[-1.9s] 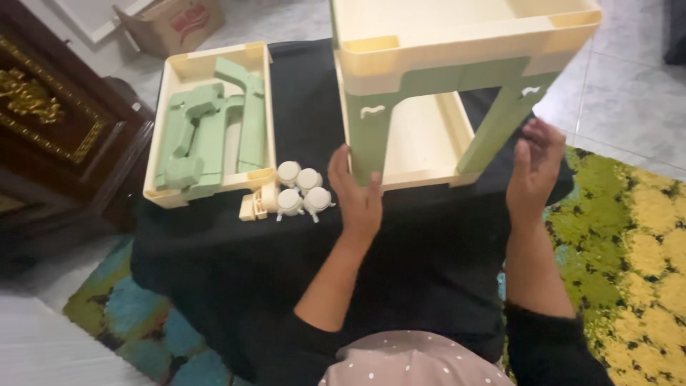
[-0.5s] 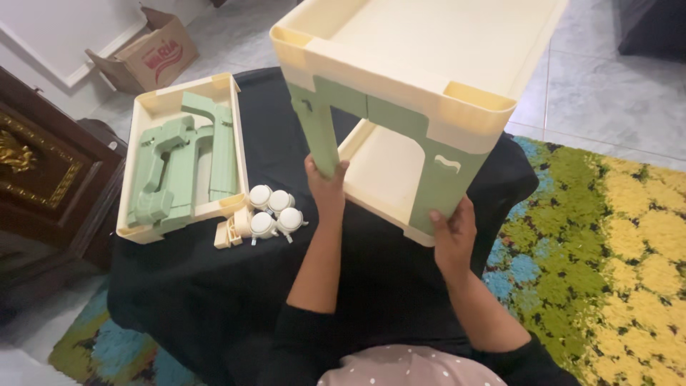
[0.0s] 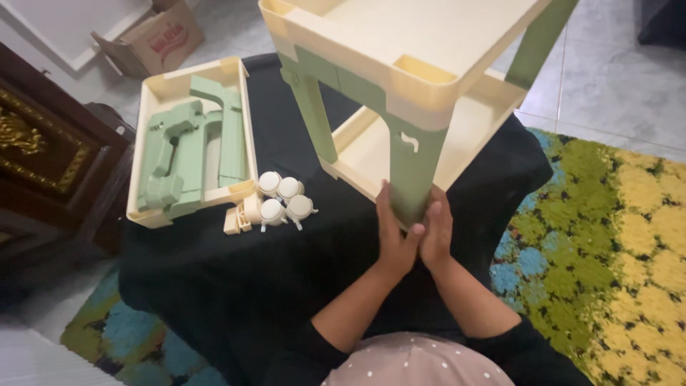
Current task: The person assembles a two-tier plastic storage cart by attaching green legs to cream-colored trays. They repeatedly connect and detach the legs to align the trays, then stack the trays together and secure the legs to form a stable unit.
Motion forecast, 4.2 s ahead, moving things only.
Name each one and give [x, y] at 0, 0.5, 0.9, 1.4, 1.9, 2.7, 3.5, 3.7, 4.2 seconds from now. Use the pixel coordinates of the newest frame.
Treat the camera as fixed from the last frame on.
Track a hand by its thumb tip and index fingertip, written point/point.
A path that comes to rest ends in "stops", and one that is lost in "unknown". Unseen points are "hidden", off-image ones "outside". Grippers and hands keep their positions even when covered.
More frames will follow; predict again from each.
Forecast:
cart base, cream tray with green legs: [418, 134] [437, 137] [448, 142] [445, 129] [469, 109] [424, 124] [374, 145] [377, 139] [377, 139]
cream plastic tray: [413, 27] [470, 29] [449, 38] [414, 38] [521, 25] [477, 39] [384, 44] stops
green cart handle: hidden hidden hidden hidden outside [402, 37] [388, 18] [386, 2] [386, 2]
left hand: [426, 224]/[384, 182] [407, 211]/[384, 186] [413, 225]/[391, 210] [461, 206]/[463, 179] [424, 169]/[435, 161] [384, 188]/[386, 182] [305, 180]/[295, 170] [366, 175]/[357, 156] [470, 48]/[457, 13]
right hand: [435, 207]/[422, 184] [395, 231]/[396, 193] [527, 148]/[576, 135] [612, 87]/[562, 80] [578, 156]/[588, 147] [401, 217]/[421, 183] [447, 177]/[464, 148] [510, 128]/[525, 87] [511, 42]/[499, 3]

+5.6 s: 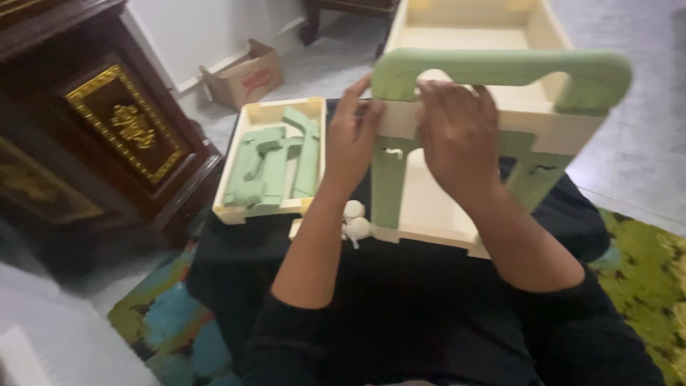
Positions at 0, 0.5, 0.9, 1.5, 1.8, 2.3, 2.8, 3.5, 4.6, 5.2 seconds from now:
cart base, cream tray with green legs: [439, 182] [457, 182] [466, 188] stops
cream plastic tray: [477, 38] [480, 42] [487, 43] [486, 90] stops
green cart handle: [502, 66] [533, 64] [543, 64] [534, 67] [527, 58] [458, 145] [285, 182] [288, 162] [282, 161] [282, 161]
left hand: [380, 101]/[372, 74] [417, 111]/[411, 79] [422, 108]/[414, 78] [410, 119]/[397, 78] [406, 101]/[394, 67] [334, 198]/[312, 162] [246, 258]/[224, 240] [308, 208]/[283, 191] [329, 218]/[313, 197] [405, 204]/[393, 172]
right hand: [423, 117]/[422, 92] [460, 113]/[464, 101] [462, 109]/[467, 95] [622, 114]/outside [627, 97]/[649, 58] [563, 176]/[599, 133] [337, 236]/[364, 188] [312, 209]/[302, 188] [362, 228]/[356, 226] [620, 183]/[656, 163]

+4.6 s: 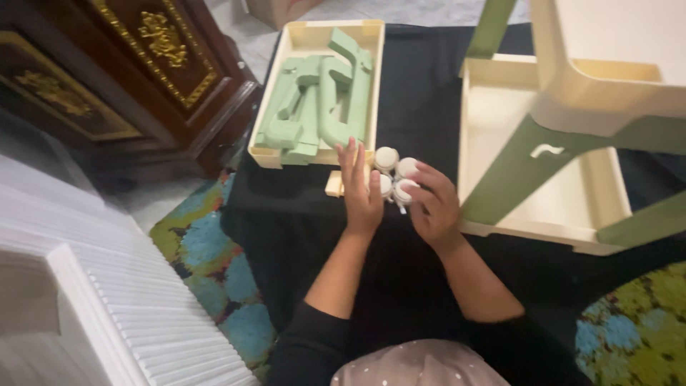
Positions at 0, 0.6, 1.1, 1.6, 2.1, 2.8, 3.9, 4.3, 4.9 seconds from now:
cart base, cream tray with green legs: [547, 145] [547, 145] [549, 155] [547, 156] [546, 155] [541, 158] [531, 159] [524, 161] [515, 175]
cream plastic tray: [622, 43] [622, 43] outside outside outside outside outside outside [597, 13]
left hand: [375, 171]/[361, 145] [479, 171]/[471, 130] [505, 104]/[494, 67] [490, 101]/[476, 92] [487, 94]/[473, 96] [497, 70]/[476, 104] [464, 79]/[495, 86] [475, 211]/[433, 169] [454, 205]/[421, 179]
right hand: [414, 188]/[408, 186] outside outside outside outside outside outside [617, 229]/[634, 194] [579, 260]/[612, 240]

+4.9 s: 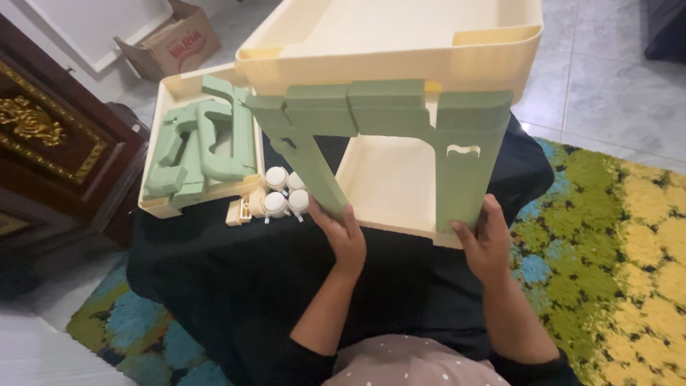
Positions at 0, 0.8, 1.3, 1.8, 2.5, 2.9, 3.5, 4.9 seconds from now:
cart base, cream tray with green legs: [399, 166] [436, 152] [429, 138] [435, 141] [447, 152] [444, 135] [447, 138] [433, 152]
cream plastic tray: [402, 24] [454, 35] [448, 33] [450, 51] [500, 72] [486, 49] [492, 58] [553, 97]
left hand: [348, 207]/[313, 193] [344, 159]/[323, 136] [398, 208]/[351, 171] [381, 205]/[351, 163] [363, 191]/[350, 153] [354, 172]/[334, 124] [417, 320]/[417, 296] [430, 206]/[425, 206]
right hand: [454, 223]/[469, 198] [414, 224]/[417, 215] [381, 215]/[384, 197] [426, 201]/[416, 193] [409, 202]/[400, 193] [425, 189]/[411, 178] [553, 179]/[600, 175] [462, 225]/[493, 215]

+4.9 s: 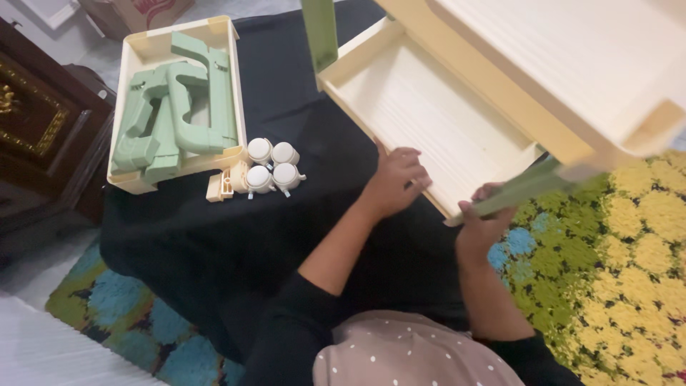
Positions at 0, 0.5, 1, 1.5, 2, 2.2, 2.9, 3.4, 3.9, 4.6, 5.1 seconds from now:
cart base, cream tray with green legs: [434, 123] [435, 116] [399, 124] [381, 115] [381, 122] [382, 119] [387, 124] [435, 122] [425, 121] [416, 125] [405, 124]
cream plastic tray: [568, 64] [530, 26] [438, 10] outside outside outside outside outside outside outside outside
left hand: [428, 181]/[422, 181] [410, 191]/[414, 178] [337, 170]/[336, 158] [325, 164]/[304, 152] [458, 91]/[457, 64] [467, 75]/[465, 56] [497, 113]/[470, 80] [358, 97]/[350, 67] [334, 88]/[349, 91] [327, 80]/[341, 93] [308, 78]/[329, 90]
right hand: [460, 200]/[493, 190] [424, 190]/[441, 170] [477, 169]/[503, 147] [464, 154]/[484, 129] [522, 73]/[529, 24] [525, 66]/[529, 34] [545, 59]/[559, 29] [617, 39]/[617, 13] [593, 41]/[586, 25] [586, 48]/[575, 34] [572, 51]/[564, 39]

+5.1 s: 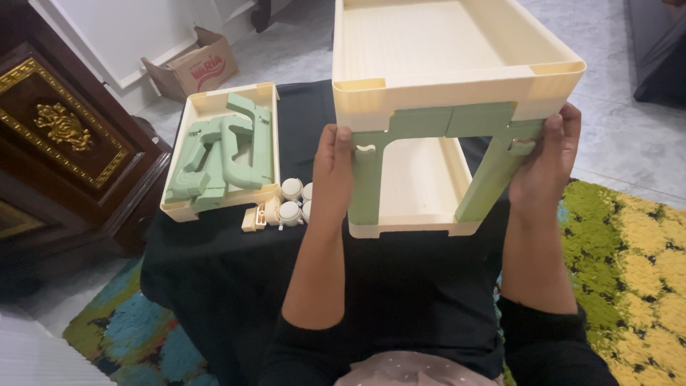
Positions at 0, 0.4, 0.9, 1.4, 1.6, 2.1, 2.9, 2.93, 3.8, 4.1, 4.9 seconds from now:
cream plastic tray: [442, 41] [441, 35] [429, 28] [438, 27] [443, 31] [451, 34] [190, 107] [183, 110] [222, 118] [220, 119] [211, 121]
left hand: [343, 127]/[358, 138] [342, 125]/[336, 117] [362, 111]/[329, 63] [360, 108]/[329, 65] [361, 104]/[330, 59] [352, 95]/[315, 54] [129, 179]/[99, 173] [126, 182]/[98, 177] [186, 181]/[171, 165] [187, 179]/[166, 159] [312, 221]/[298, 198]
right hand: [556, 117]/[551, 108] [553, 113]/[565, 93] [531, 103]/[570, 68] [531, 98]/[576, 71] [539, 95]/[579, 65] [545, 93]/[599, 46] [290, 164]/[295, 141] [285, 165]/[290, 143] [287, 164]/[295, 144] [287, 169]/[298, 141] [343, 218]/[349, 205]

